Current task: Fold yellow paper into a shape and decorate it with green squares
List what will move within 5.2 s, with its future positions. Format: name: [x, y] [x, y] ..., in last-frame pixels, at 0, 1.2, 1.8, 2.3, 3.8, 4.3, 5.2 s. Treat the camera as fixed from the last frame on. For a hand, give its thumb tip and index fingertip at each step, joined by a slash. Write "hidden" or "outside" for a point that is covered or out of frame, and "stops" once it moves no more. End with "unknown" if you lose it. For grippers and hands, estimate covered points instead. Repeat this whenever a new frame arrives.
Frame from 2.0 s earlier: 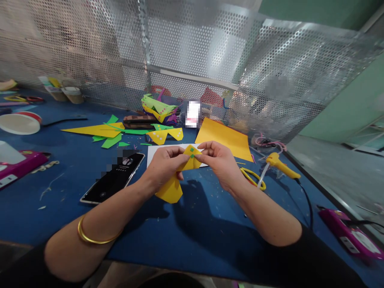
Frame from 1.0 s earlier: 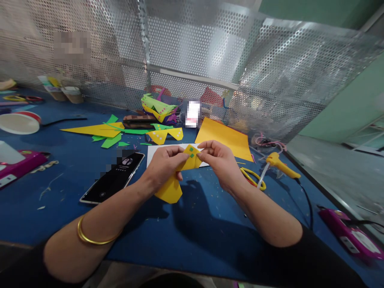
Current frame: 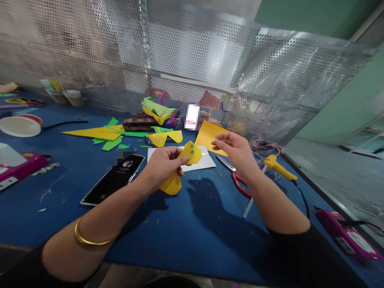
yellow hot glue gun: [277, 166] [272, 141] [222, 177] [219, 176] stops
right hand: [215, 141]/[217, 139] [262, 143]/[260, 147] [211, 182]/[214, 182] [210, 181]/[218, 182] [212, 178]/[223, 185] stops

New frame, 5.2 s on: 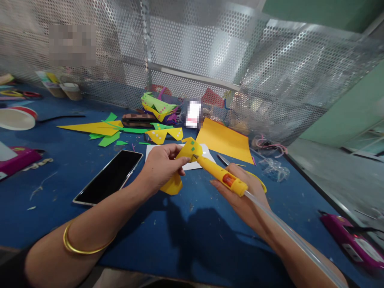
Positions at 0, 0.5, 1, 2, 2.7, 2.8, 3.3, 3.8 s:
yellow folded paper shape: [181, 164] [181, 164] [181, 164] [177, 160] [168, 148] [167, 145] [164, 144] [167, 147]
yellow hot glue gun: [223, 176] [223, 176] [223, 176] hidden [275, 163] [281, 168] stops
left hand: [195, 158]/[192, 155] [196, 158]/[193, 155] [195, 158]/[192, 155] [190, 154]/[187, 153] [181, 140]/[178, 137] [179, 137]/[175, 135] [174, 135]/[171, 134] [177, 139]/[176, 136]

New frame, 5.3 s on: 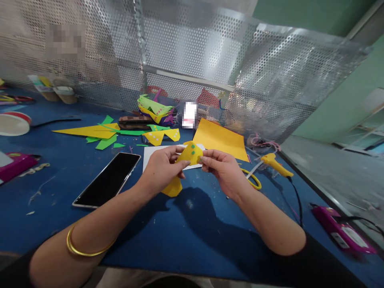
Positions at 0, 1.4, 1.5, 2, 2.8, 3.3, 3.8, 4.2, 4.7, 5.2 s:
left hand: [192, 162]/[189, 155] [196, 164]/[194, 167] [196, 164]/[194, 167] [195, 163]/[193, 166] [190, 168]/[192, 168] [193, 165]/[186, 157] [196, 165]/[194, 166] stops
right hand: [200, 158]/[200, 156] [197, 164]/[193, 164] [198, 164]/[193, 163] [199, 160]/[200, 160] [200, 158]/[204, 162] [200, 159]/[203, 162] [199, 161]/[200, 163] [198, 162]/[198, 165] [197, 162]/[199, 166] [199, 159]/[205, 154]

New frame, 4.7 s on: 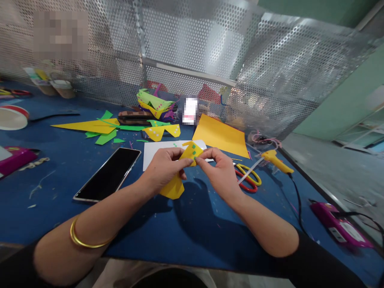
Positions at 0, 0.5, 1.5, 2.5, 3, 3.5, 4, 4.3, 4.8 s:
right hand: [198, 158]/[199, 161] [200, 154]/[205, 150] [199, 156]/[204, 151] [200, 157]/[197, 158] [200, 156]/[199, 157] [200, 156]/[200, 161] [207, 149]/[212, 142] [201, 153]/[204, 146] [200, 156]/[203, 148]

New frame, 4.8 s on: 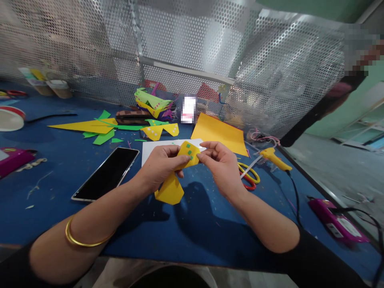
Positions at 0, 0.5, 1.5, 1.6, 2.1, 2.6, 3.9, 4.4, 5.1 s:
yellow folded paper shape: [178, 171] [177, 172] [182, 163] [182, 164] [183, 165] [183, 167] stops
small green square: [191, 157] [193, 155] [196, 151] [196, 152] [198, 154] hidden hidden [200, 162] [199, 158]
left hand: [194, 158]/[189, 162] [196, 157]/[192, 159] [195, 156]/[191, 161] [196, 157]/[192, 162] [195, 158]/[192, 164] stops

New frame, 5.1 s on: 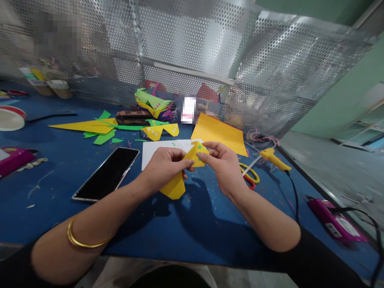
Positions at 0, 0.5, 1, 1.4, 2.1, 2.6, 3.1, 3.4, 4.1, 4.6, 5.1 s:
yellow folded paper shape: [184, 169] [183, 166] [184, 168] [187, 157] [189, 162] [187, 157] [193, 154] [200, 147] [193, 149] stops
small green square: [199, 158] [198, 155] [199, 154] [204, 149] [207, 159] [204, 154] [204, 157] [204, 158] [204, 162] stops
left hand: [196, 162]/[194, 167] [194, 159]/[192, 164] [197, 161]/[194, 167] [195, 156]/[190, 164] [195, 161]/[192, 170] [192, 158]/[190, 166] [175, 135]/[176, 131] [178, 138]/[178, 143] [178, 145]/[178, 145] stops
right hand: [196, 152]/[203, 145] [199, 149]/[200, 145] [196, 157]/[201, 148] [204, 150]/[207, 144] [209, 145]/[210, 144] [212, 143]/[216, 132] [208, 151]/[204, 157] [212, 147]/[209, 153] [209, 152]/[206, 153] stops

